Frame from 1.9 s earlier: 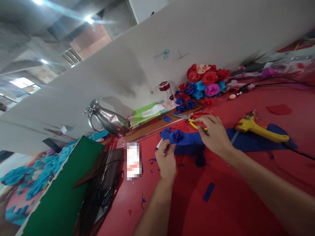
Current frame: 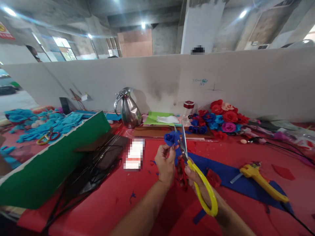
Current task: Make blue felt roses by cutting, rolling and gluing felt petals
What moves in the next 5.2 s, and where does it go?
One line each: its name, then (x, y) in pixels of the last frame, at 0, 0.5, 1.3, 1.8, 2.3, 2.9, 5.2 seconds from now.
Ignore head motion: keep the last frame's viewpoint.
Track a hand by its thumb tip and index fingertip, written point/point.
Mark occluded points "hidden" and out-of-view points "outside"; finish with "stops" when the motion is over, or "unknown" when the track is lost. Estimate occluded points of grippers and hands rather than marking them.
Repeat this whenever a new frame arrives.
left hand: (174, 146)/(172, 149) (174, 148)/(173, 149) (174, 147)/(172, 148) (171, 145)/(171, 146) (168, 143)/(169, 145) (163, 143)/(164, 141) (161, 142)/(164, 140)
right hand: (184, 166)/(178, 161) (183, 165)/(179, 164) (185, 161)/(180, 162) (187, 160)/(182, 162) (186, 161)/(181, 163) (186, 163)/(183, 166) (189, 164)/(186, 166)

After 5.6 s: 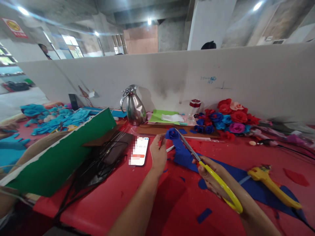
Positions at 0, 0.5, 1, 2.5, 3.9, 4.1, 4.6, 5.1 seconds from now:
yellow and red handled scissors: (202, 164) hidden hidden (198, 153) (211, 145) stops
blue felt rose: (171, 134) (176, 133) (176, 133) (178, 137) (166, 134) (165, 134) (168, 134) (170, 136)
left hand: (165, 139)/(168, 138) (169, 139)/(170, 139) (170, 139)/(171, 140) (179, 143)/(176, 144) (170, 140)/(168, 143) (167, 141)/(167, 143) (170, 141)/(169, 143) (171, 142)/(170, 147)

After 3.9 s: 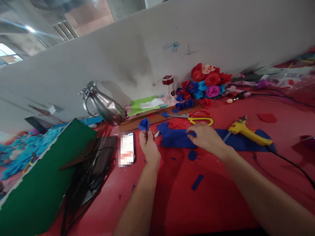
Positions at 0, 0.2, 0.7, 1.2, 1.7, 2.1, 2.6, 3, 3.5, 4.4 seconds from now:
blue felt rose: (144, 125) (143, 125) (147, 124) (150, 125) (152, 127) (155, 129) (164, 132) (165, 135) (159, 136) (161, 135)
blue felt petal: hidden hidden (164, 128) (165, 130) (171, 132) (172, 132) (176, 131) (174, 134) stops
left hand: (150, 130)/(149, 133) (147, 131)/(148, 133) (151, 130)/(150, 132) (153, 131)/(153, 135) (163, 130)/(163, 129) (171, 133)/(166, 129) (174, 135)/(173, 135) (178, 137)/(175, 138) (173, 135)/(171, 139) (175, 136)/(172, 139)
right hand: (191, 134)/(187, 134) (183, 137)/(179, 133) (165, 141)/(164, 138) (172, 133)/(169, 132) (176, 129)/(177, 132) (177, 130)/(178, 133) (178, 134)/(178, 136) (177, 135)/(175, 137) (175, 138)/(173, 136) (177, 139)/(172, 137)

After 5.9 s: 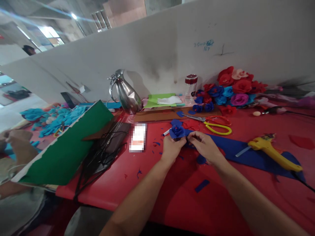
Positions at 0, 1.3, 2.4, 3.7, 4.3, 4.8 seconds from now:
blue felt rose: (177, 133) (176, 131) (170, 129) (179, 130) (179, 133) (179, 136)
yellow hot glue gun: (270, 149) (270, 149) (270, 149) (270, 149) (266, 145) (283, 151)
blue felt petal: (187, 134) (186, 134) (185, 132) (202, 145) (199, 152) (197, 156)
left hand: (187, 138)/(185, 139) (187, 138)/(184, 138) (183, 131)/(179, 138) (189, 137)/(185, 133) unknown
right hand: (187, 137)/(188, 140) (186, 136)/(190, 140) (191, 130)/(193, 132) (208, 152)/(205, 154) (271, 158)/(274, 151) (262, 157)/(265, 162)

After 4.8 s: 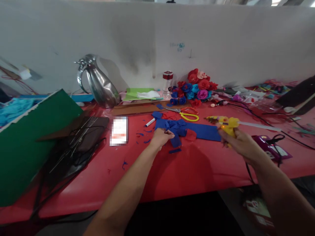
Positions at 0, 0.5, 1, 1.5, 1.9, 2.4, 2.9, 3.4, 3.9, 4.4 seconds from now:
blue felt rose: (160, 125) (163, 126) (164, 126) (165, 126) (165, 126) (161, 120) (162, 120) (168, 118) stops
yellow hot glue gun: (227, 125) (196, 145) (197, 145) (200, 144) (201, 148) (213, 124) (218, 126) stops
blue felt petal: (176, 141) (175, 140) (175, 141) (176, 141) (176, 141) (171, 129) (170, 122) (182, 116) (180, 116) (177, 117)
left hand: (174, 136)/(173, 137) (173, 137)/(173, 138) (173, 141)/(172, 137) (173, 141)/(172, 137) (174, 142)/(172, 137) (169, 129)/(166, 126) (169, 128)/(169, 124) (168, 121)/(169, 123) (174, 122)/(170, 124) (177, 123)/(172, 126)
right hand: (217, 131)/(219, 135) (192, 153)/(199, 159) (193, 152)/(200, 158) (196, 150)/(199, 156) (203, 158)/(198, 160) (219, 126)/(214, 122) (172, 125)/(170, 127) (187, 110)/(187, 114) (186, 110)/(185, 114) (182, 112)/(181, 116)

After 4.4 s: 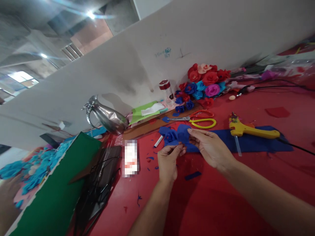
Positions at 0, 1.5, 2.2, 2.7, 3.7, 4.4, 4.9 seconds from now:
blue felt petal: (184, 134) (182, 138) (182, 137) (184, 138) (186, 139) (185, 139) (185, 141)
left hand: (185, 144)/(181, 146) (181, 146)/(181, 146) (180, 146)/(182, 145) (180, 147)/(182, 150) (179, 149)/(183, 151) stops
right hand: (187, 130)/(187, 132) (182, 136)/(181, 140) (186, 144)/(184, 144) (182, 142)/(183, 145) (177, 145)/(178, 143) (178, 146)/(178, 147) (179, 148)/(178, 147)

